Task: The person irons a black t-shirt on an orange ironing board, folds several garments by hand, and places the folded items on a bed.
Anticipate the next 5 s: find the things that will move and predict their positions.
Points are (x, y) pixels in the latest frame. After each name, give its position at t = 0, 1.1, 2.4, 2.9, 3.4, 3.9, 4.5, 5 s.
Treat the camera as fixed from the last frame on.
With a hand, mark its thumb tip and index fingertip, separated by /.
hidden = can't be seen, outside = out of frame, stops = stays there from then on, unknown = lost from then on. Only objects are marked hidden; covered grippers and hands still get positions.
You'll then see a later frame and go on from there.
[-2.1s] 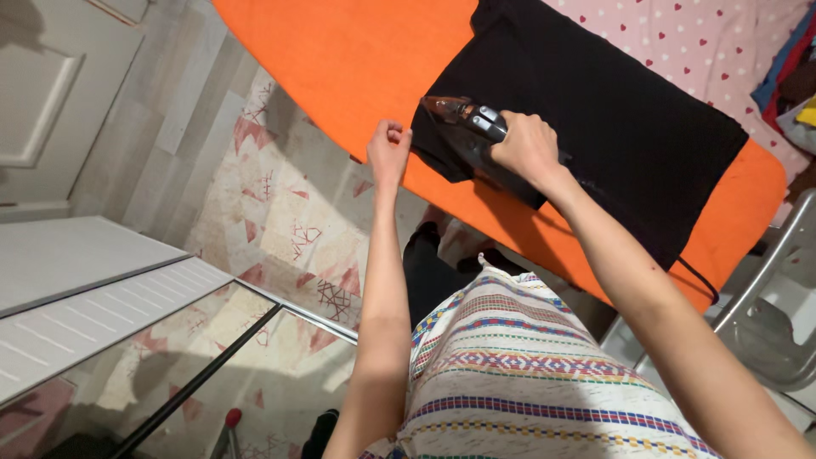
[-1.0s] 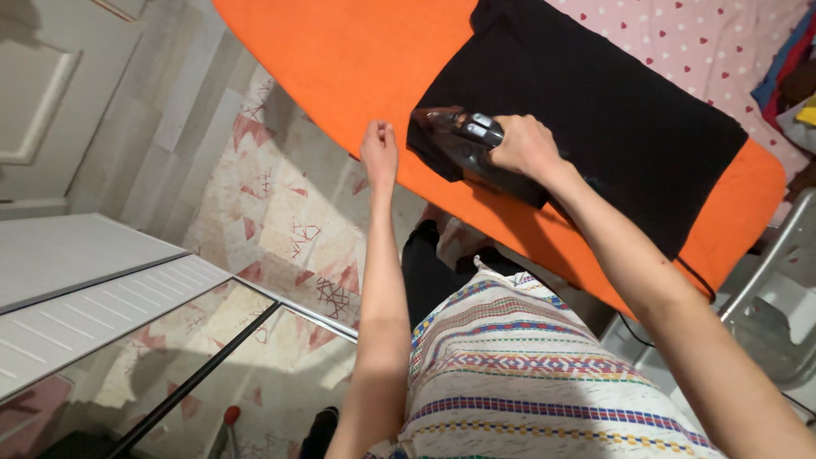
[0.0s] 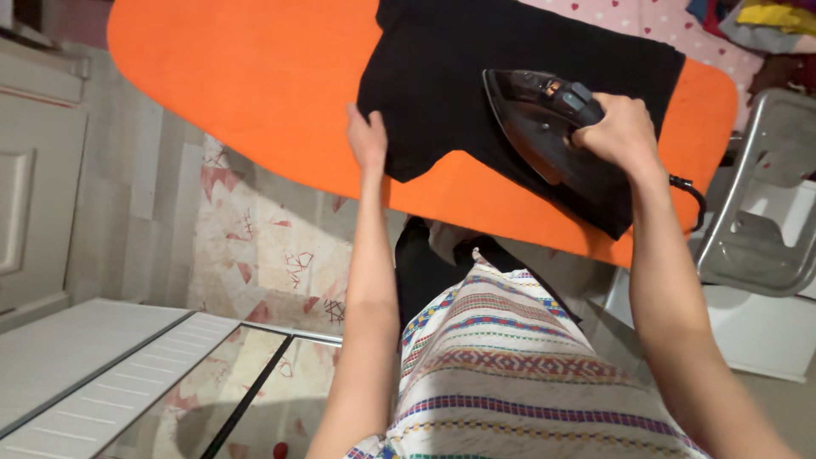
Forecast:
black steam iron: (561, 138) (648, 177) (607, 116) (596, 104) (565, 91) (561, 88) (544, 99) (540, 102)
left hand: (372, 110)/(354, 100) (476, 156)/(475, 144) (476, 122)/(461, 133) (495, 136)/(486, 141) (458, 119)/(459, 117) (463, 116)/(466, 127) (448, 140)/(454, 142) (449, 141)/(448, 143)
right hand: (575, 141)/(579, 111) (665, 192)/(672, 171) (629, 118)/(624, 97) (621, 102)/(609, 82) (587, 92)/(577, 73) (581, 86)/(574, 71) (563, 92)/(552, 75) (558, 94)/(553, 79)

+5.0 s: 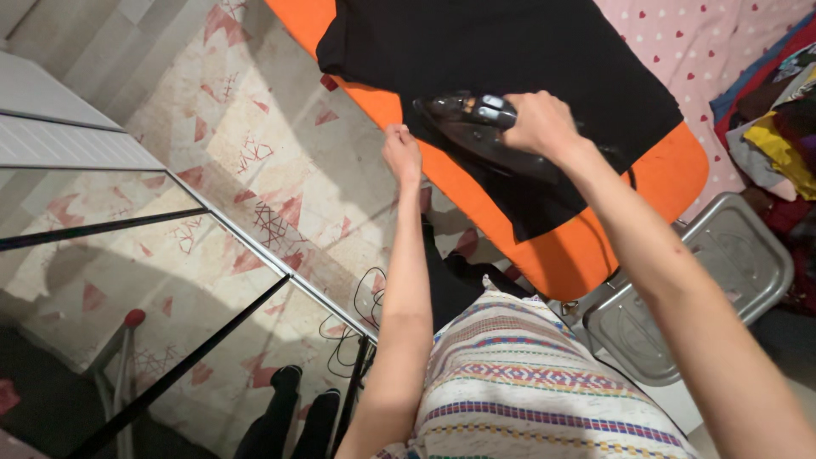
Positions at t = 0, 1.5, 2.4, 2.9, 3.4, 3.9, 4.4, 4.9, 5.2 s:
black steam iron: (487, 130) (527, 136) (528, 132) (517, 146) (519, 147) (505, 157) (502, 151) (488, 132) (478, 127)
left hand: (403, 126)/(402, 128) (486, 191)/(475, 198) (497, 205)/(502, 196) (485, 194)/(489, 190) (466, 158)/(453, 165) (433, 125)/(435, 130) (422, 95)/(421, 100) (415, 118)/(414, 119) (407, 117)/(412, 119)
right hand: (504, 130)/(508, 116) (547, 140)/(550, 122) (546, 137)/(552, 120) (534, 155)/(534, 130) (536, 154)/(541, 143) (523, 164)/(523, 153) (521, 156)/(522, 139) (498, 133)/(506, 125) (489, 125)/(494, 116)

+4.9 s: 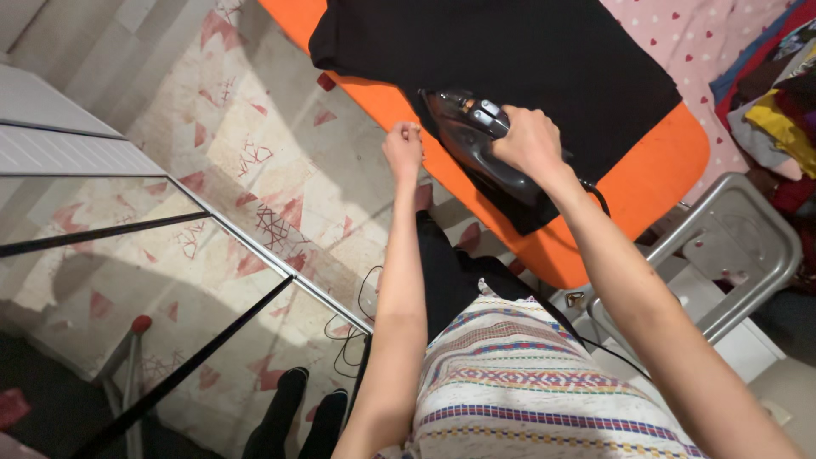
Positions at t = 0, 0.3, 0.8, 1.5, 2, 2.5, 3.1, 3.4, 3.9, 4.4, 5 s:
black steam iron: (482, 140) (472, 135) (462, 131) (473, 173) (499, 185) (641, 251) (757, 339) (758, 349) (751, 342) (731, 335) (731, 335)
plain black t-shirt: (504, 64) (504, 64) (504, 64) (504, 64) (482, 76) (773, 212) outside outside outside outside outside
left hand: (411, 125)/(411, 126) (403, 124)/(408, 126) (384, 110)/(386, 103) (390, 102)/(390, 102) (411, 103)/(405, 103) (576, 183)/(575, 184) (725, 334)/(722, 326) (754, 365)/(754, 359) (748, 366)/(746, 357) (714, 333)/(719, 326) (599, 219)/(603, 212)
right hand: (492, 141)/(500, 132) (483, 133)/(488, 123) (468, 128)/(473, 114) (483, 179)/(489, 162) (513, 203)/(522, 186) (650, 268)/(667, 265) (766, 352)/(773, 356) (767, 362)/(768, 365) (768, 355)/(792, 360) (807, 333)/(810, 324) (632, 226)/(631, 218)

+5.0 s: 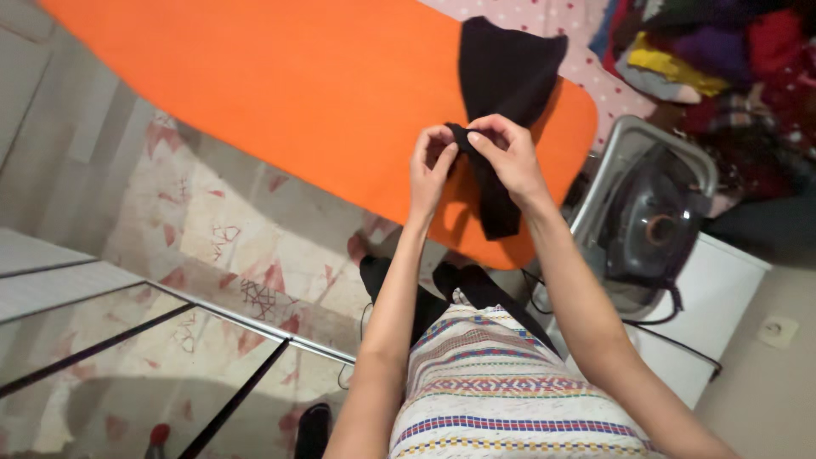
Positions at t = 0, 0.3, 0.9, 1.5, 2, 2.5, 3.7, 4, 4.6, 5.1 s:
plain black t-shirt: (504, 102) (418, 115) (305, 146) (214, 113) (89, 48) (34, 52) (50, 27) (66, 27) outside outside
left hand: (454, 145)/(453, 138) (347, 143)/(327, 122) (251, 132)/(234, 110) (157, 141)/(133, 121) outside outside outside outside outside outside
right hand: (472, 137)/(470, 131) (336, 136)/(333, 132) (214, 77)/(212, 66) (115, 8)/(114, 3) outside (94, 42)/(90, 25) outside outside outside outside

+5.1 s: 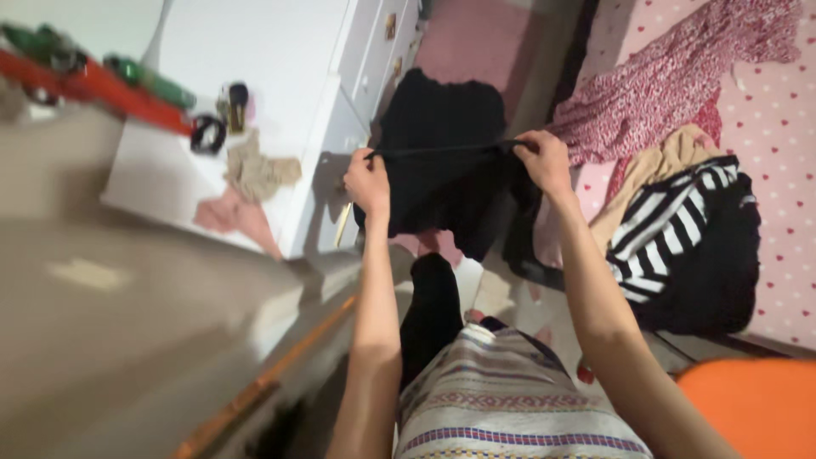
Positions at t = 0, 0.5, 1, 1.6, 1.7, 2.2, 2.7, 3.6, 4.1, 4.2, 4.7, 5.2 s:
plain black t-shirt: (444, 194) (588, 301) stops
black t-shirt with white lettering: (708, 268) (708, 268) (708, 268) (708, 268) (708, 268) (696, 357) (694, 368) (814, 455) outside outside outside outside
left hand: (374, 156)/(369, 152) (407, 109)/(407, 92) (561, 198)/(567, 192) (631, 312)/(638, 308) (629, 313)/(635, 309) (607, 295)/(608, 278) (612, 304)/(611, 289) (748, 355)/(749, 355) outside outside outside outside
right hand: (517, 146)/(519, 137) (517, 131)/(524, 113) (595, 258)/(610, 246) (638, 355)/(653, 351) (639, 355)/(652, 351) (603, 337)/(615, 336) (593, 347)/(593, 344) (714, 396)/(723, 393) outside outside outside outside

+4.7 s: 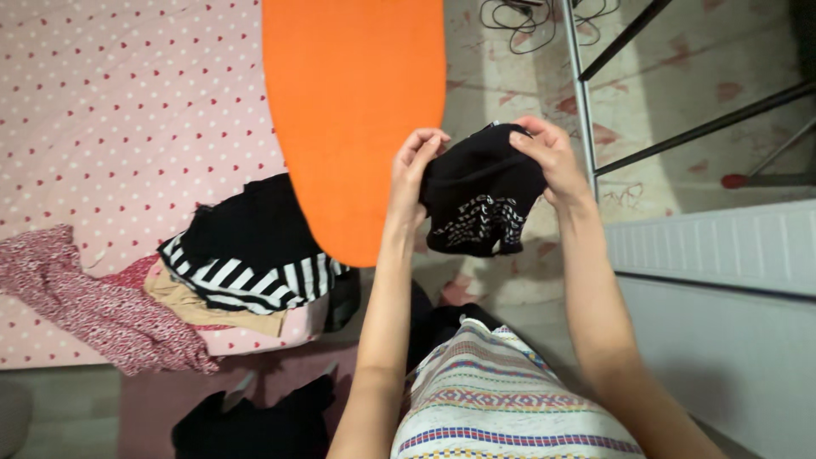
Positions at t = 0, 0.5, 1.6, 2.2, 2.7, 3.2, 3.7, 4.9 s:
black t-shirt with white lettering: (482, 191) (464, 160) (525, 110) (512, 138) (512, 175) (502, 150) (492, 169) (437, 137)
left hand: (436, 140)/(442, 142) (472, 149)/(465, 127) (521, 75)/(527, 58) (456, 71)/(472, 63) (487, 120)/(487, 113) (412, 166)/(419, 149) (385, 223)/(391, 210) (362, 213)/(362, 220)
right hand: (514, 140)/(507, 133) (498, 115)/(491, 109) (557, 65)/(547, 44) (571, 60)/(562, 26) (521, 97)/(519, 91) (533, 107)/(513, 91) (545, 94)/(528, 84) (498, 15)/outside

